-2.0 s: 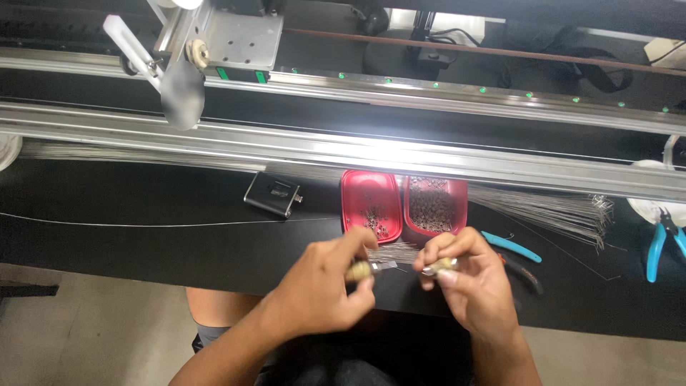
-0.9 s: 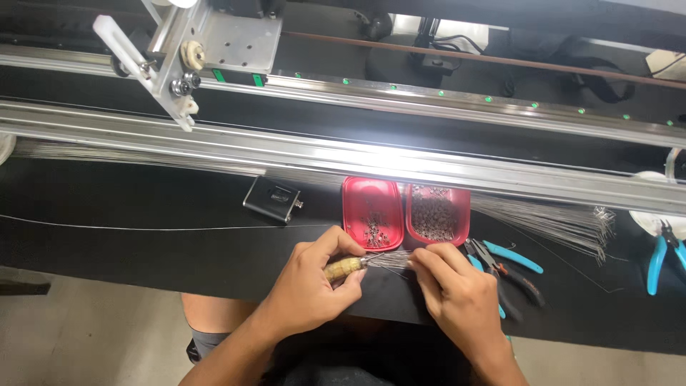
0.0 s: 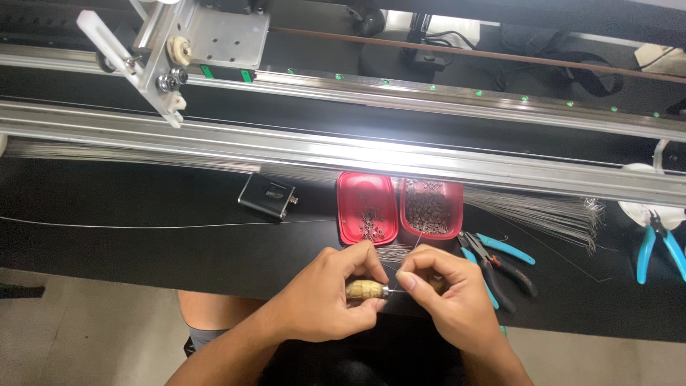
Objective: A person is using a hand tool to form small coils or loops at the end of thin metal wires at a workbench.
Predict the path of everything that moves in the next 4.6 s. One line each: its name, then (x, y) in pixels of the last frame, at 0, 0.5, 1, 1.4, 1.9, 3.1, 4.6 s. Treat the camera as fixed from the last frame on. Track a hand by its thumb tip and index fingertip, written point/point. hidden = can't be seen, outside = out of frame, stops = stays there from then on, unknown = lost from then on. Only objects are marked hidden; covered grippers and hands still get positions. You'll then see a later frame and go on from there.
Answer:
wooden-handled tool with metal pin: (367, 289) (379, 276) (374, 232) (380, 253) (375, 253) (388, 259) hidden
short wooden winding tool with metal ends: (437, 283) (431, 273) (425, 262) (420, 253) (411, 245) (421, 255) hidden
short thin metal wire: (414, 250) hidden hidden hidden (398, 274) hidden hidden
left hand: (379, 306)/(377, 285) (384, 288)/(386, 262) (376, 245)/(384, 229) (385, 267)/(392, 252) (385, 259)/(385, 253) (386, 264)/(380, 254) (424, 378)/(438, 362)
right hand: (402, 275)/(403, 284) (397, 265)/(405, 272) (440, 237)/(430, 236) (422, 260)/(415, 246) (417, 251)/(416, 222) (437, 243)/(434, 274) (449, 257)/(445, 254)

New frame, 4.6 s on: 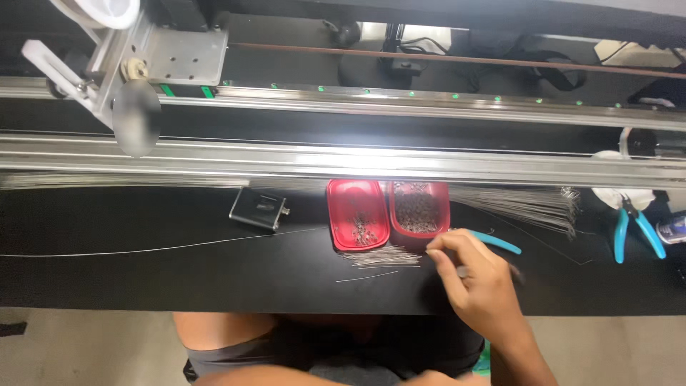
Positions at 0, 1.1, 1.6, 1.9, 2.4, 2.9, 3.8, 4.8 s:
wooden-handled tool with metal pin: hidden (366, 341) (357, 362) (362, 364) (345, 348) (347, 347) (356, 339) (354, 336)
short wooden winding tool with metal ends: hidden (416, 313) (422, 337) (413, 325) (419, 313) (390, 345) (396, 332) (411, 315)
short thin metal wire: hidden (380, 300) (398, 314) (386, 309) hidden hidden (373, 321) hidden
left hand: (420, 378)/(434, 360) (365, 355)/(391, 316) (364, 376)/(360, 346) (368, 375)/(379, 336) (352, 363)/(359, 342) (357, 359)/(363, 342) (368, 354)/(363, 316) (350, 349)/(362, 325)
right hand: (436, 254)/(432, 251) (381, 309)/(386, 318) (386, 347)/(380, 349) (380, 324)/(390, 344) (420, 325)/(407, 296) (388, 350)/(369, 331) (390, 334)/(390, 331) (408, 326)/(408, 310)

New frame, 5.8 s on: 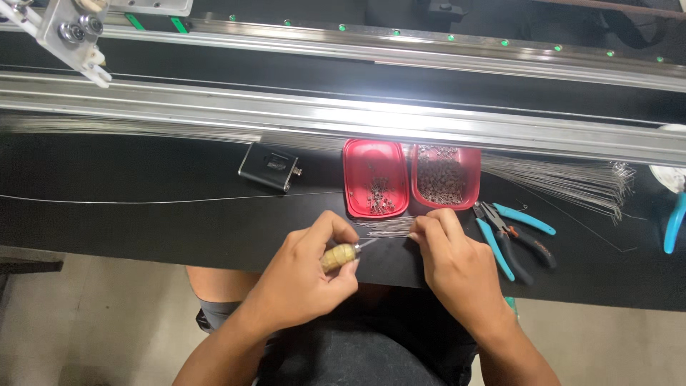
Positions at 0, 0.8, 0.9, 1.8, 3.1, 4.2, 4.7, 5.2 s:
wooden-handled tool with metal pin: (340, 255) (369, 290) (371, 293) (361, 288) (376, 298) (350, 259) (340, 229) (331, 240)
short thin metal wire: (392, 237) (407, 284) (408, 267) hidden (394, 278) hidden hidden hidden
left hand: (353, 266)/(351, 246) (379, 306)/(383, 289) (381, 309)/(383, 290) (369, 302)/(376, 288) (383, 312)/(385, 277) (354, 271)/(366, 243) (343, 240)/(359, 210) (338, 250)/(355, 221)
right hand: (417, 234)/(420, 228) (420, 274)/(414, 280) (405, 276)/(403, 281) (421, 291)/(410, 290) (411, 297)/(411, 296) (599, 309)/(608, 354) unknown

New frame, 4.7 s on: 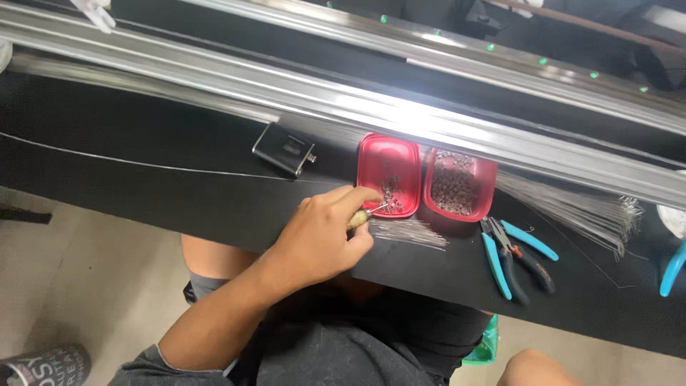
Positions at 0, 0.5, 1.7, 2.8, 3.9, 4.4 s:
wooden-handled tool with metal pin: (358, 218) (350, 227) (374, 295) (374, 300) (384, 289) (380, 285)
short wooden winding tool with metal ends: hidden hidden (441, 284) (429, 275) (419, 290) (417, 283)
short thin metal wire: hidden hidden (408, 277) hidden (404, 317) hidden
left hand: (359, 229)/(379, 202) (355, 238)/(377, 212) (380, 314)/(384, 290) (382, 314)/(393, 296) (386, 303)/(398, 277) (383, 300)/(385, 288)

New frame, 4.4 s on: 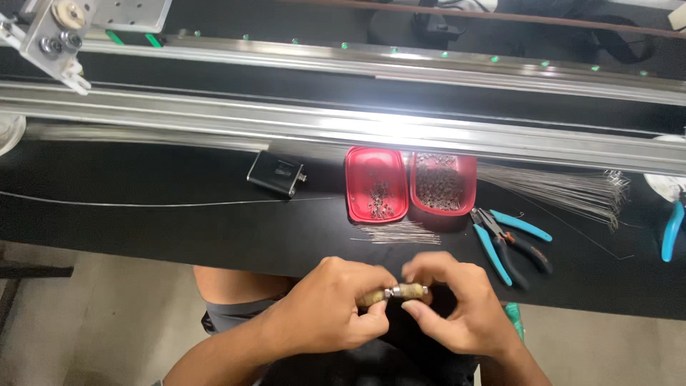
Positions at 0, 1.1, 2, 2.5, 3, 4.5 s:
wooden-handled tool with metal pin: (373, 297) (352, 242) (373, 292) (380, 302) (361, 294) (374, 296)
short wooden winding tool with metal ends: (411, 291) hidden (445, 284) (434, 282) hidden (408, 294)
short thin metal wire: hidden hidden (404, 282) (401, 267) hidden (393, 314)
left hand: (378, 311)/(378, 300) (360, 249)/(380, 226) (385, 308)/(384, 287) (385, 314)/(393, 285) (372, 307)/(377, 295) (379, 309)/(386, 280)
right hand: (411, 297)/(403, 274) (418, 250)/(420, 235) (411, 272)/(409, 281) (399, 278)/(402, 288) (424, 290)/(411, 284) (411, 290)/(410, 295)

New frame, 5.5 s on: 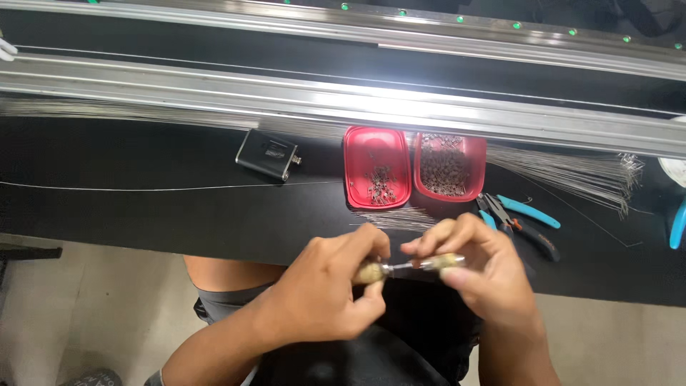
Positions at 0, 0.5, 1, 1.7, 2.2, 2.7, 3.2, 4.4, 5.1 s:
wooden-handled tool with metal pin: (370, 272) (347, 216) (354, 257) (368, 278) (375, 285) (361, 280) (366, 290) (371, 286) (375, 283)
short wooden winding tool with metal ends: (439, 262) hidden hidden (456, 277) (433, 271) (433, 257) (409, 292) (413, 283) (417, 277)
short thin metal wire: hidden hidden hidden (431, 252) (398, 244) (392, 273) (386, 304) (394, 281) hidden
left hand: (371, 283)/(377, 259) (351, 224)/(380, 193) (365, 268)/(364, 250) (380, 294)/(378, 272) (383, 298)/(384, 260) (367, 297)/(377, 277) (374, 305)/(380, 290) (376, 301)/(388, 277) (373, 288)/(376, 276)
right hand: (440, 269)/(443, 253) (420, 235)/(423, 216) (427, 221)/(427, 218) (420, 265)/(421, 273) (397, 271)/(403, 279) (426, 261)/(414, 236) (412, 295)/(396, 275) (412, 286)/(416, 279) (417, 281)/(423, 280)

